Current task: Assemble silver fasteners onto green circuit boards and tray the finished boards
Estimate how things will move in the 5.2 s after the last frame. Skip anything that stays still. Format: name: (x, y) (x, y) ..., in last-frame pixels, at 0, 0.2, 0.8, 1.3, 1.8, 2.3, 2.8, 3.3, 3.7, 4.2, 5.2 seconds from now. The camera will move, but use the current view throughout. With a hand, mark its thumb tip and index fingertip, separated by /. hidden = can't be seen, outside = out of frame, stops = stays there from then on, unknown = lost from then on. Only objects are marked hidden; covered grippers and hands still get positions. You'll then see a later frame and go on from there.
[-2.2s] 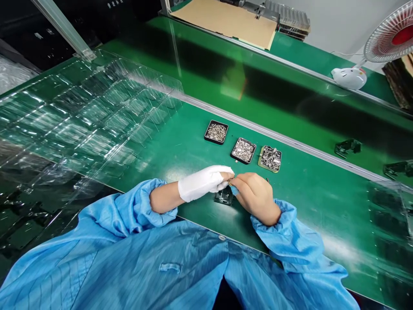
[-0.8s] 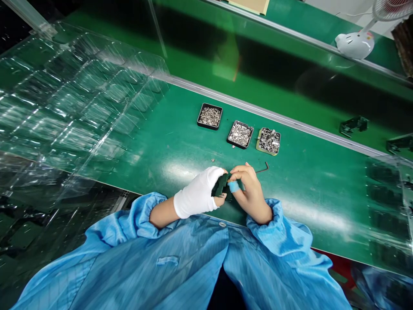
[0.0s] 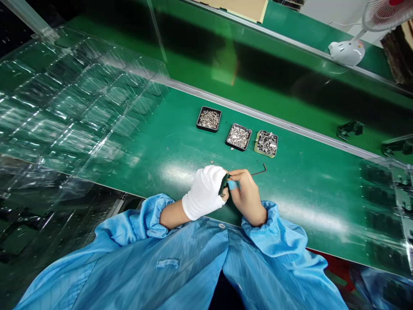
dark green board assembly: (224, 183) (219, 182) (217, 181) (214, 177) (214, 177) (214, 177) (214, 177) (214, 177) (216, 178) (218, 180) (214, 186)
small silver fastener: hidden hidden hidden hidden hidden hidden (222, 167) (221, 186) (226, 175) (225, 176) hidden
left hand: (224, 186)/(227, 174) (222, 187)/(225, 174) (219, 180)/(221, 176) (215, 169)/(218, 161) (213, 165)/(217, 161) (211, 163)/(216, 160) (220, 162)/(219, 166) (218, 184)/(219, 181) (219, 183)/(223, 167) (222, 186)/(223, 168) (215, 173)/(215, 172)
right hand: (233, 180)/(229, 180) (231, 181)/(228, 178) (229, 186)/(222, 179) (248, 143)/(241, 141) (249, 140)/(242, 138) (249, 138)/(244, 138) (226, 168)/(216, 167) (224, 182)/(223, 185) (231, 176)/(227, 177) (230, 174)/(227, 176) (228, 176)/(221, 177)

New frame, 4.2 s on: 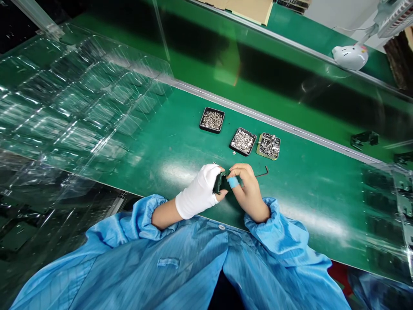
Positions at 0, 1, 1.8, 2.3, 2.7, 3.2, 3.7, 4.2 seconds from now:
dark green board assembly: (220, 183) (217, 188) (224, 177) (225, 177) (224, 179) (224, 178) (230, 177) (228, 182)
black L-shaped hex key: (260, 175) (260, 175) (245, 174) (245, 175) (246, 175) (246, 177) (259, 174) (259, 174)
left hand: (223, 188)/(225, 170) (216, 175)/(217, 174) (218, 187)/(225, 166) (217, 188)/(223, 169) (216, 188)/(222, 169) (216, 188)/(222, 169) (226, 195)/(226, 165) (223, 191)/(229, 170)
right hand: (232, 176)/(229, 178) (229, 178)/(222, 179) (245, 177)/(242, 178) (241, 182)/(236, 183) (242, 185)/(236, 187) (244, 187)/(236, 186) (240, 180)/(241, 182) (277, 149)/(271, 148)

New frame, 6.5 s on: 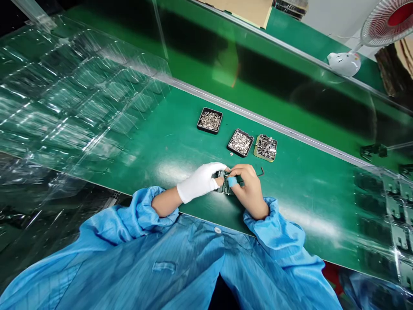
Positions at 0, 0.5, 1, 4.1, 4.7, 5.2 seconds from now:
dark green board assembly: hidden hidden hidden (161, 161) (228, 184) (230, 179)
left hand: (223, 178)/(229, 172) (222, 178)/(229, 174) (222, 179)/(229, 176) (164, 185)/(174, 156) (215, 165)/(216, 165) (232, 161)/(224, 169)
right hand: (232, 177)/(229, 178) (230, 179)/(228, 179) (229, 181)/(228, 181) (221, 174)/(222, 146) (220, 192)/(225, 164) (233, 176)/(229, 165)

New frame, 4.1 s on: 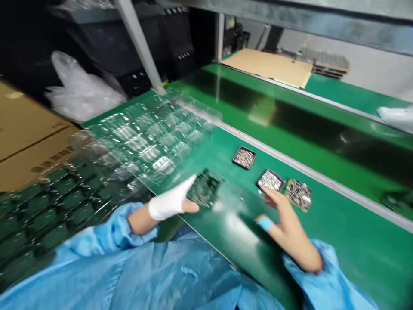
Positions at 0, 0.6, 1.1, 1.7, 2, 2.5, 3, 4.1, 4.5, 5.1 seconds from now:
dark green board assembly: (205, 189) (254, 226) (259, 222) stops
small silver fastener: hidden hidden hidden (245, 251) (245, 251) (247, 248) (255, 247) (260, 223) (262, 220) hidden
left hand: (203, 210)/(213, 186) (242, 201)/(243, 202) (263, 204)/(253, 210) (249, 193)/(246, 197) (236, 218)/(233, 224) (244, 244)/(239, 249) (255, 245)/(244, 247) (250, 230)/(260, 216) stops
right hand: (251, 214)/(254, 187) (244, 232)/(253, 204) (261, 219)/(259, 207) (285, 229)/(280, 225) (248, 267)/(242, 259) (252, 256)/(246, 247) (258, 252)/(254, 245) (264, 228)/(260, 225) stops

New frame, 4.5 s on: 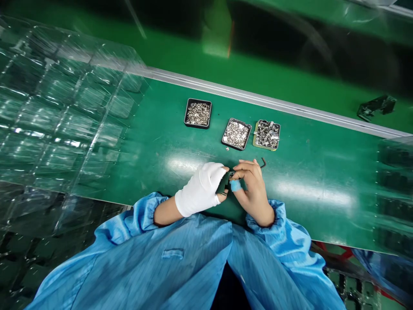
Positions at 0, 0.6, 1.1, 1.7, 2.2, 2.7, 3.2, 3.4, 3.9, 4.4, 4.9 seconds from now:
dark green board assembly: (224, 183) (223, 182) (226, 184) (217, 171) (214, 174) stops
small silver fastener: hidden hidden hidden hidden (239, 143) (236, 144) (226, 179) (223, 189) hidden hidden hidden
left hand: (224, 187)/(229, 173) (225, 187)/(232, 172) (225, 180)/(229, 170) (219, 174)/(219, 157) (212, 163)/(215, 161) (216, 157)/(221, 156) (228, 180)/(223, 180) (227, 183)/(221, 187) (219, 199)/(219, 198) (221, 198)/(219, 200) (216, 183)/(217, 187)
right hand: (235, 180)/(231, 180) (235, 179)/(232, 179) (234, 181)/(230, 180) (242, 136)/(235, 135) (240, 142)/(238, 143) (237, 143)/(235, 146) (225, 179)/(226, 176) (231, 192)/(222, 192) (227, 204)/(217, 200) (228, 202)/(218, 201) (229, 192)/(220, 192)

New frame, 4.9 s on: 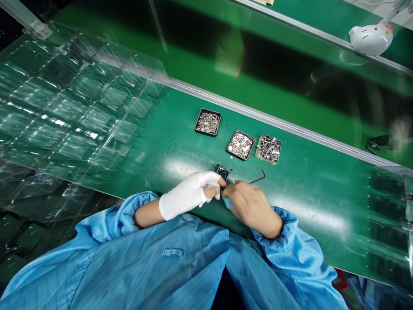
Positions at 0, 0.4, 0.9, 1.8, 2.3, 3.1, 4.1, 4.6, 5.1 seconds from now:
dark green board assembly: (222, 174) (221, 179) (222, 181) (222, 188) (225, 184) stops
black L-shaped hex key: (254, 181) (254, 181) (254, 181) (254, 181) (250, 184) (243, 179) (242, 183) (242, 183) (242, 189)
left hand: (219, 188)/(219, 192) (222, 184)/(228, 168) (222, 188)/(227, 173) (220, 178)/(220, 177) (218, 194)/(223, 173) stops
right hand: (230, 198)/(221, 196) (233, 175)/(232, 177) (234, 178)/(230, 178) (233, 183)/(226, 181) (253, 185)/(247, 181) (239, 183)/(235, 185) (243, 188)/(237, 189) (242, 188)/(236, 188) (241, 193)/(236, 191)

